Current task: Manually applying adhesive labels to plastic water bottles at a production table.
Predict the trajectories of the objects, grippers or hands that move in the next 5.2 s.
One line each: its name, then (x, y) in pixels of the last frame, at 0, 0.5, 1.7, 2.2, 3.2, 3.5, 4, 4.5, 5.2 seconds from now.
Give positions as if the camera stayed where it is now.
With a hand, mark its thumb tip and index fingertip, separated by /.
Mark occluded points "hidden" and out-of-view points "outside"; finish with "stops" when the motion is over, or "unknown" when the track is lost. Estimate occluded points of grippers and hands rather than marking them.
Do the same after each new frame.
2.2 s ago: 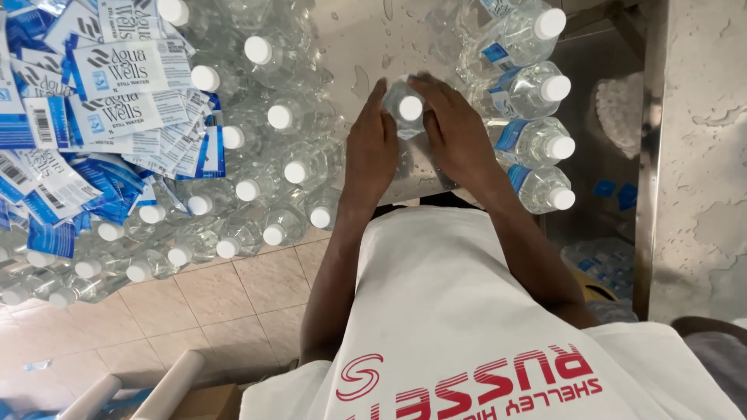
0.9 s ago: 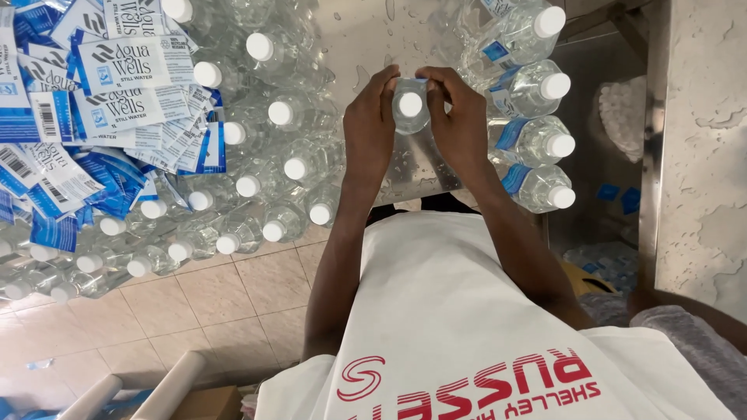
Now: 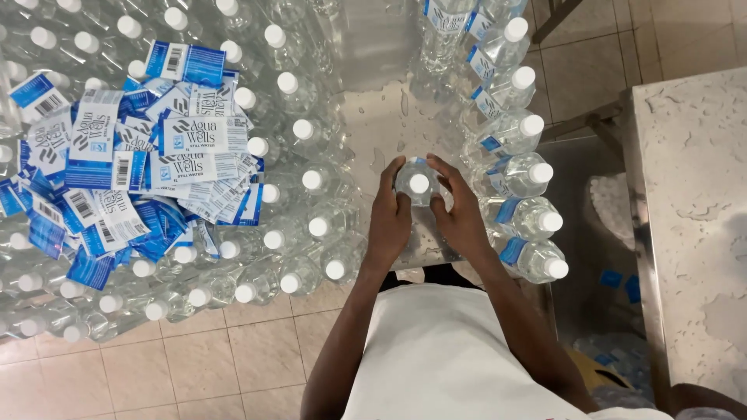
clear water bottle with white cap and blue label: (418, 184) (418, 184) (424, 213) (425, 213) (418, 216) stops
left hand: (400, 195)/(401, 158) (395, 192)/(393, 162) (402, 202)/(408, 185) (410, 200)/(414, 184) (395, 225)/(396, 194) (400, 221)/(399, 193) (404, 200)/(414, 188) (411, 192)/(422, 187) (445, 200)/(446, 201)
right hand: (440, 191)/(429, 158) (430, 194)/(434, 158) (410, 241)/(446, 182) (409, 238)/(439, 185) (405, 245)/(433, 189) (411, 236)/(439, 188) (408, 241)/(438, 191) (411, 238)/(436, 194) (414, 238)/(436, 197)

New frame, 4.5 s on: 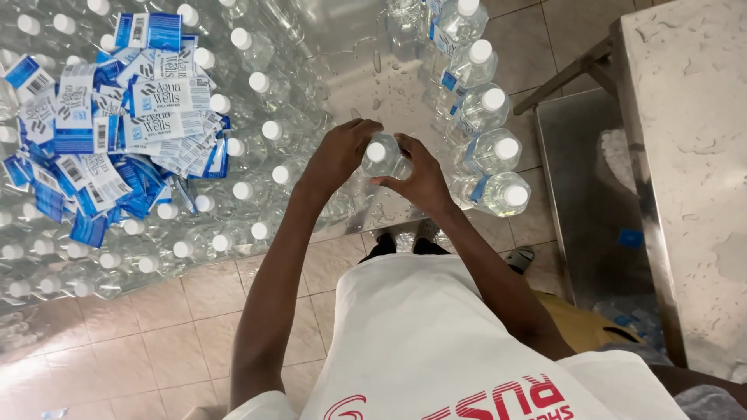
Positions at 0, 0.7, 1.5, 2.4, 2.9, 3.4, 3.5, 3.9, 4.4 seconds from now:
left hand: (368, 136)/(381, 130) (399, 138)/(403, 141) (376, 133)/(388, 135) (369, 132)/(375, 152) (347, 147)/(344, 128) (365, 161)/(359, 138) (363, 159)/(359, 138) (360, 154)/(359, 145) (354, 153)/(360, 133)
right hand: (373, 182)/(397, 137) (378, 184)/(397, 141) (406, 163)/(405, 155) (373, 182)/(396, 134) (377, 181)/(405, 132) (372, 181)/(399, 128) (371, 183)/(397, 129) (375, 184)/(397, 137) (373, 184)/(395, 129)

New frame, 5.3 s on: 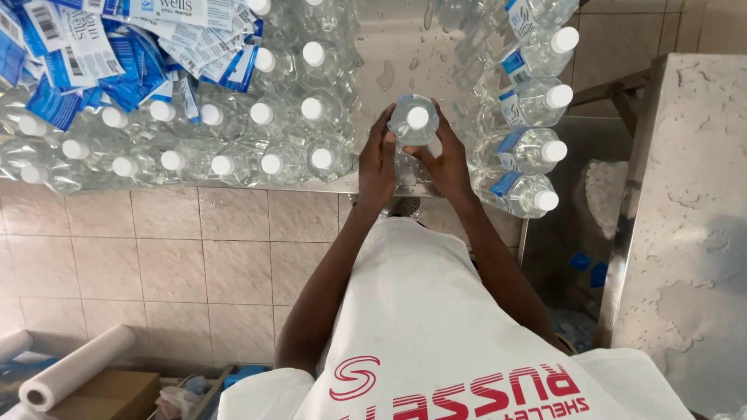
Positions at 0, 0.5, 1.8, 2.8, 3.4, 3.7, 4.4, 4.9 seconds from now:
clear water bottle with white cap and blue label: (414, 121) (416, 123) (407, 122) (410, 120) (410, 119) (408, 122) (416, 138) (416, 138)
left hand: (387, 134)/(387, 107) (406, 150)/(388, 108) (425, 144)/(384, 97) (429, 140)/(391, 92) (431, 136)/(393, 91) (429, 143)/(386, 94) (398, 127)/(407, 109) (390, 137)/(397, 119)
right hand: (406, 147)/(435, 101) (413, 152)/(444, 103) (431, 138)/(433, 133) (430, 140)/(440, 110) (435, 135)/(438, 110) (412, 153)/(441, 110) (398, 160)/(422, 120) (399, 158)/(427, 117)

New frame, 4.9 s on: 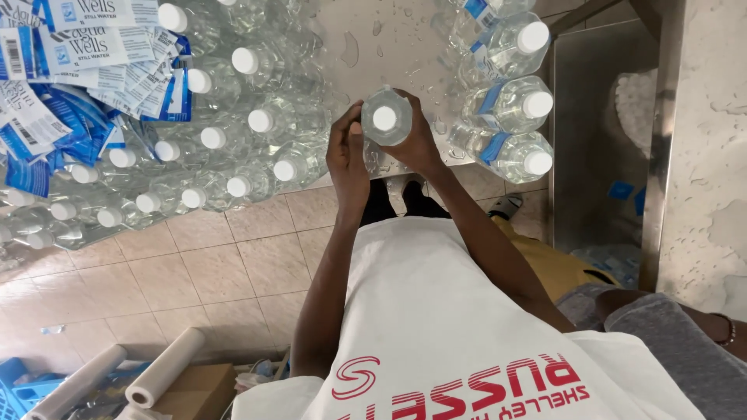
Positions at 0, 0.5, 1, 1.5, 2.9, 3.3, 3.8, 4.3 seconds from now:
left hand: (352, 129)/(355, 107) (353, 140)/(354, 127) (362, 137)/(358, 132) (409, 153)/(352, 100) (396, 149)/(368, 84) (371, 149)/(361, 127) (363, 139)/(366, 130) (364, 144)/(354, 128)
right hand: (377, 141)/(396, 89) (369, 144)/(398, 104) (378, 145)/(387, 113) (369, 144)/(396, 100) (381, 146)/(397, 90) (376, 145)/(393, 92) (369, 144)/(390, 109) (371, 139)/(385, 104)

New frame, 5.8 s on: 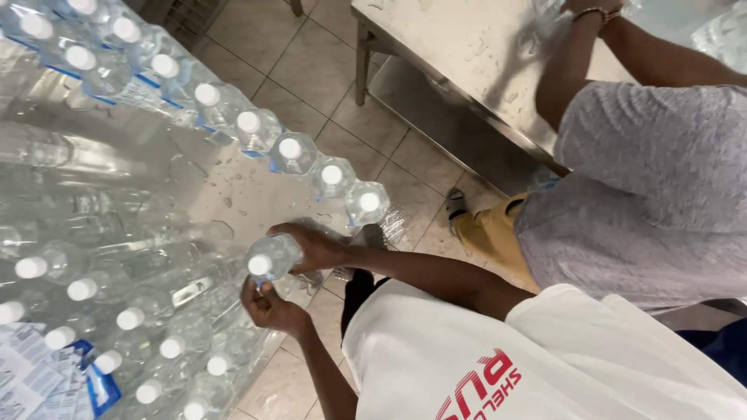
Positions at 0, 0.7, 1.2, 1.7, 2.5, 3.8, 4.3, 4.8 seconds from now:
clear water bottle with white cap and blue label: (272, 258) (252, 250) (222, 206) (161, 151) (157, 110) (163, 127) stops
left hand: (264, 280)/(255, 281) (251, 264)/(251, 261) (259, 209)/(219, 210) (205, 162)/(171, 170) (205, 137)/(177, 137) (272, 202)/(254, 186) outside outside
right hand: (287, 275)/(269, 229) (268, 259)/(267, 212) (300, 281)/(286, 241) (356, 273)/(337, 251) (390, 132)/(387, 122) (293, 66)/(270, 54) unknown

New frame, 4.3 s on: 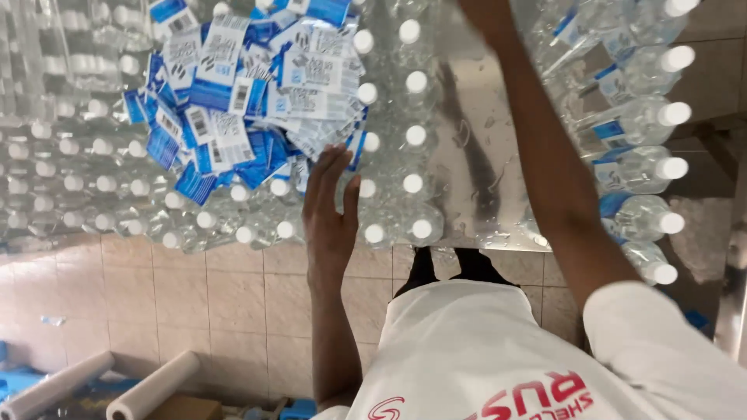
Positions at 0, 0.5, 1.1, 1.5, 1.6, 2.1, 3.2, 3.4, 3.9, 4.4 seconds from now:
blue and white Aqua Wells label: (317, 73) (317, 73) (304, 50) (470, 186) (470, 205) hidden (510, 229) (506, 238) (515, 264) (554, 139)
left hand: (359, 181)/(355, 154) (315, 94)/(294, 69) (301, 55)/(285, 40) (449, 199)/(434, 181) (482, 215)/(467, 197) (484, 188)/(484, 222) (497, 206)/(508, 195) (493, 210)/(499, 197) (525, 232)/(538, 229) (549, 162)/(518, 157)

